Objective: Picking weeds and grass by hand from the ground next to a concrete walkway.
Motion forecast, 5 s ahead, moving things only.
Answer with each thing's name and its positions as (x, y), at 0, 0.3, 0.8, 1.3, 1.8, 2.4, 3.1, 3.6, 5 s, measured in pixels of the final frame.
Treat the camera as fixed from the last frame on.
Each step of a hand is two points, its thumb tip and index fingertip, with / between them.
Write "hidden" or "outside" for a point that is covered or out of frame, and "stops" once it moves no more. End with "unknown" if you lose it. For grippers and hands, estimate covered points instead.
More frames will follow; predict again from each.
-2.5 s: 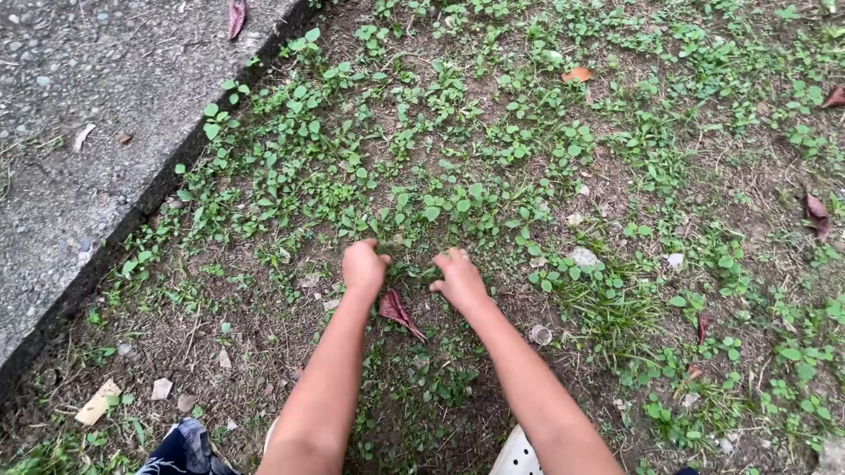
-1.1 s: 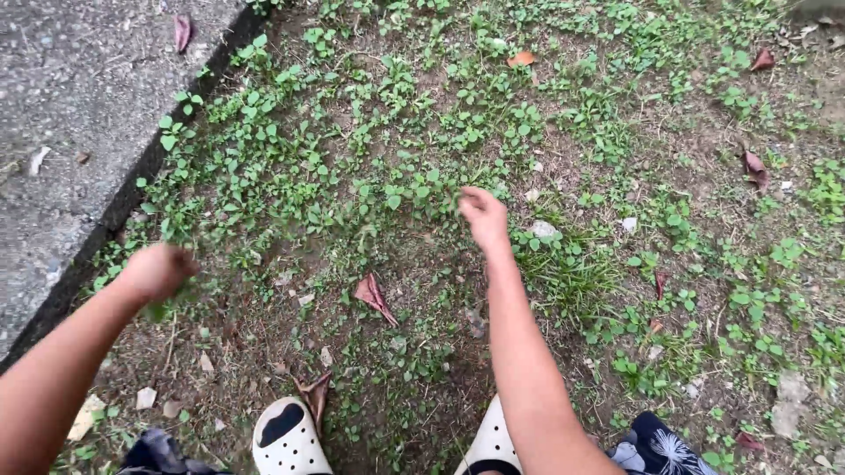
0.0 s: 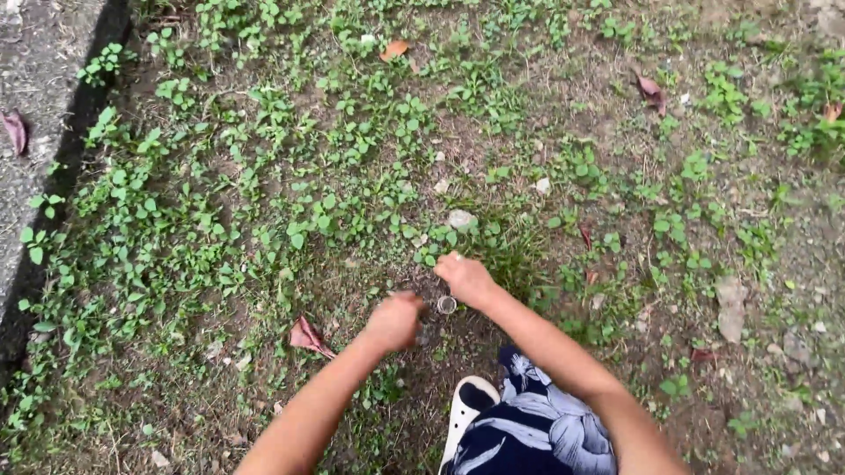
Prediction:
bunch of grass blades and weeds: (508, 261) (508, 261) (508, 261) (508, 261) (508, 261) (495, 261) (520, 265) (507, 269) (580, 260)
left hand: (421, 330)/(420, 317) (439, 289)/(438, 283) (433, 265)/(429, 269) (406, 271)/(408, 276) (400, 272)/(398, 273) (444, 276)/(441, 279) (451, 280)/(445, 287) (433, 301)/(425, 308) (415, 320)/(408, 324)
right hand: (445, 269)/(437, 271) (450, 257)/(452, 252) (452, 267)/(455, 268) (445, 268)/(455, 270) (477, 260)/(474, 265) (492, 262)/(495, 264) (524, 257)/(521, 251) (520, 269)/(515, 269) (590, 278)/(589, 259)

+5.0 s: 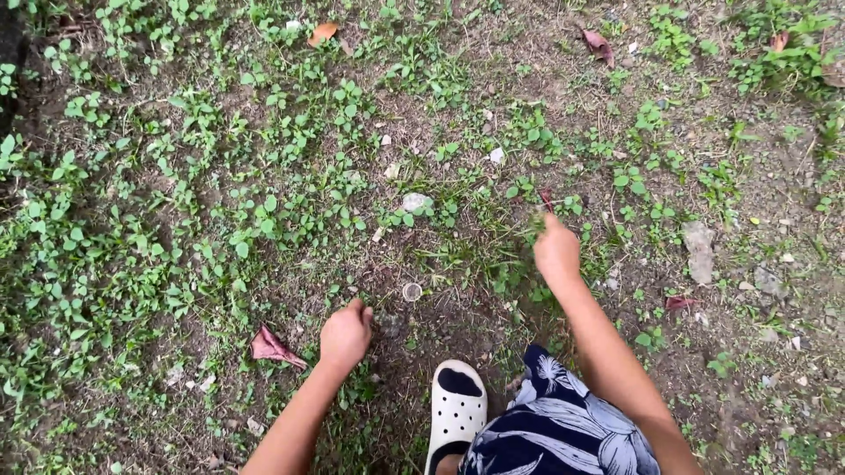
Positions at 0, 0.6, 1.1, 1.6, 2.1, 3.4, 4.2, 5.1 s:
bunch of grass blades and weeds: (540, 226) (461, 253) (525, 225) (482, 266) (493, 249) (458, 205) (456, 224) (408, 278)
left hand: (371, 312)/(366, 317) (368, 329)/(364, 327) (356, 320)/(354, 322) (366, 322)/(364, 324) (380, 319)/(377, 320) (349, 336)/(354, 333) (335, 344)/(341, 348) (349, 347)/(348, 349)
right hand: (542, 242)/(540, 223) (462, 251)/(455, 245) (526, 227)/(515, 214) (481, 271)/(482, 277) (505, 252)/(496, 248) (458, 210)/(445, 184) (473, 234)/(456, 232) (421, 270)/(412, 279)

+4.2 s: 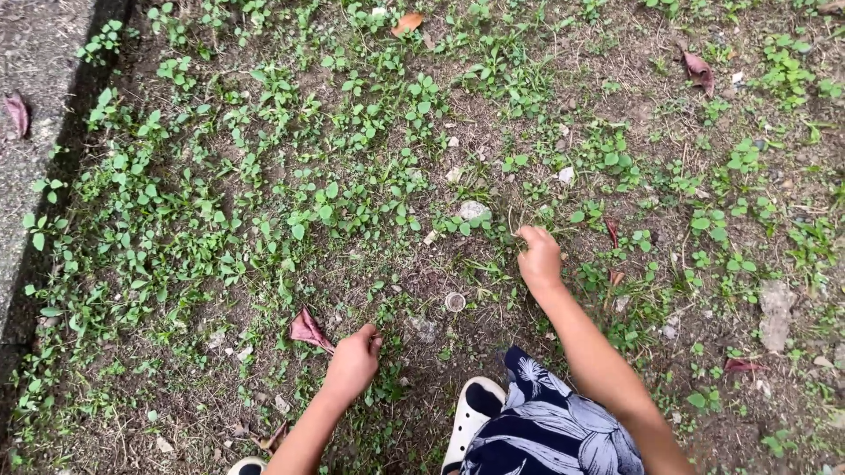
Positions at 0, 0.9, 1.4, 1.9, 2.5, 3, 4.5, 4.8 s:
bunch of grass blades and weeds: (519, 239) (457, 285) (498, 268) (508, 222) (514, 218) (491, 224) (513, 197) (584, 198)
small broadleaf weed sprig: hidden hidden hidden hidden (463, 225) (453, 227) (388, 271) (356, 309)
left hand: (377, 340)/(382, 344) (391, 345)/(388, 347) (403, 339)/(400, 340) (406, 295)/(402, 293) (458, 232)/(460, 217) (451, 226)/(452, 228) (405, 278)/(399, 277) (377, 310)/(372, 308)
right hand: (534, 252)/(517, 247) (471, 279)/(461, 286) (494, 283)/(491, 267) (503, 234)/(509, 216) (514, 227)/(504, 209) (492, 238)/(495, 224) (527, 203)/(519, 183) (595, 208)/(583, 195)

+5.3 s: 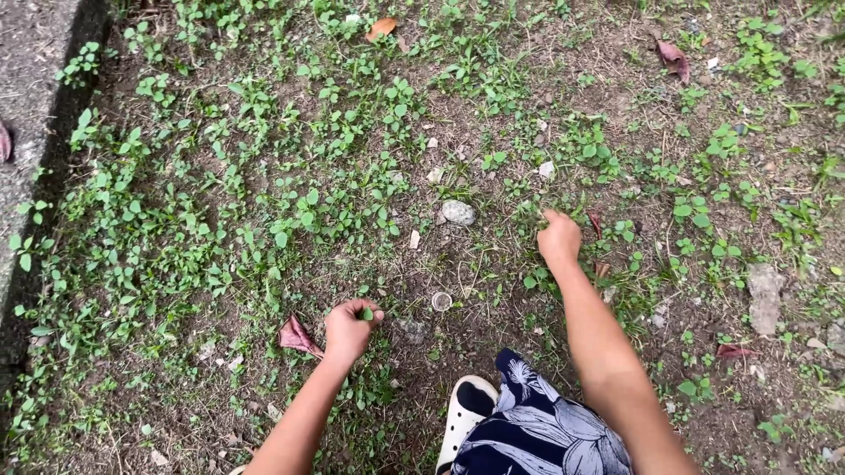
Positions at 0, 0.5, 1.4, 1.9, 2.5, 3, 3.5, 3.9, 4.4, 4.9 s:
bunch of grass blades and weeds: (543, 220) (476, 243) (111, 472) hidden hidden hidden hidden hidden hidden hidden
small broadleaf weed sprig: (366, 314) (353, 326) outside hidden hidden hidden hidden hidden hidden hidden
bunch of leafy green weeds: hidden hidden hidden hidden (297, 216) (299, 212) (279, 224) (276, 229) (261, 215) (275, 261)
left hand: (385, 318)/(380, 315) (371, 331)/(368, 327) outside outside (332, 289)/(338, 281) (315, 223)/(310, 207) (286, 219)/(290, 221) (312, 235)/(282, 207) (271, 215)/(280, 215) (285, 252)/(283, 263)
right hand: (549, 234)/(541, 216) (492, 255)/(477, 240) (132, 469)/outside (190, 331)/(171, 326) (377, 217)/(388, 207) (381, 239)/(377, 246) (384, 282)/(381, 284) (401, 299)/(394, 303) (405, 304)/(398, 307) (330, 297)/(324, 301)

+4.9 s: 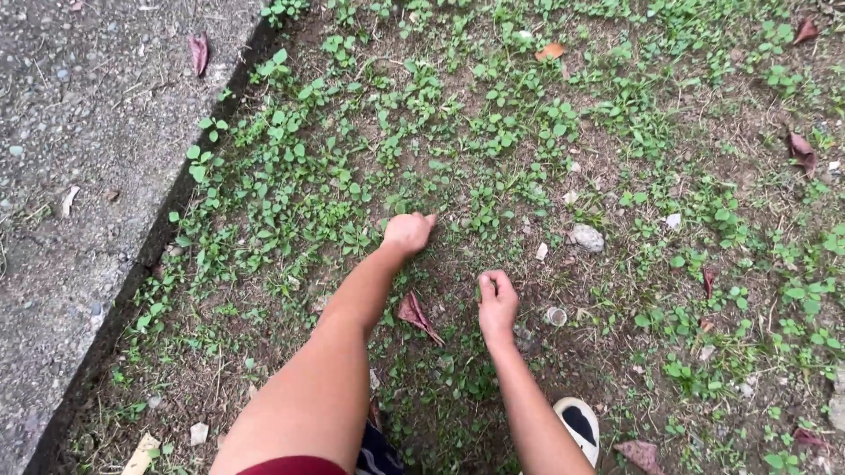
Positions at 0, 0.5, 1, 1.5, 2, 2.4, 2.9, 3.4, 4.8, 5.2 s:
bunch of leafy green weeds: (422, 230) (392, 214) (396, 194) (376, 239) (348, 185) (387, 219) (387, 186) (383, 250) hidden hidden
left hand: (435, 224)/(419, 234) (402, 216)/(395, 221) (399, 203)/(402, 206) (383, 251)/(382, 231) (357, 195)/(361, 197) (403, 233)/(391, 203) (394, 193)/(401, 193) (392, 267)/(373, 250) (165, 427)/(161, 422) outside
right hand: (485, 276)/(479, 278) (495, 279)/(490, 281) (496, 277)/(490, 278) (503, 280)/(494, 283) (509, 281)/(502, 283) (508, 286)/(501, 288) (512, 291)/(507, 291) (492, 282)/(487, 282) (251, 428)/(227, 425) (313, 358)/(298, 346)

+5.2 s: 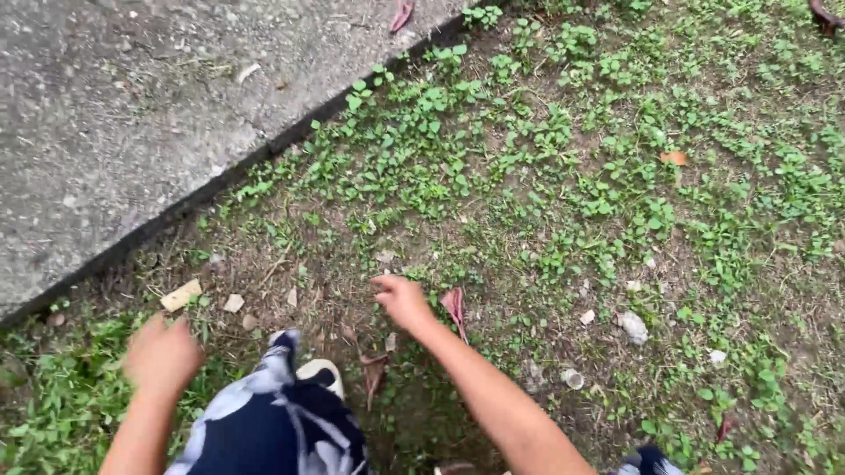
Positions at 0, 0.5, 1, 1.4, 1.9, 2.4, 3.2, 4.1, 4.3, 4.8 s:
small tuft of green weeds: hidden hidden hidden hidden (403, 204) (461, 158) (427, 203) (439, 157) (441, 158) (409, 96)
left hand: (182, 346)/(187, 334) (363, 227)/(363, 235) (345, 214)/(344, 216) (325, 189)/(322, 190) (365, 211)/(361, 210) (392, 203)/(388, 202) (382, 205)/(381, 204) (351, 225)/(346, 225) (344, 234)/(342, 234) (348, 245)/(347, 247)
right hand: (378, 298)/(369, 282) (510, 250)/(504, 238) (520, 200)/(509, 201) (429, 204)/(417, 183) (402, 207)/(405, 210) (450, 160)/(453, 159) (431, 205)/(423, 202) (434, 161)/(435, 165) (441, 164)/(441, 166) (404, 101)/(412, 98)

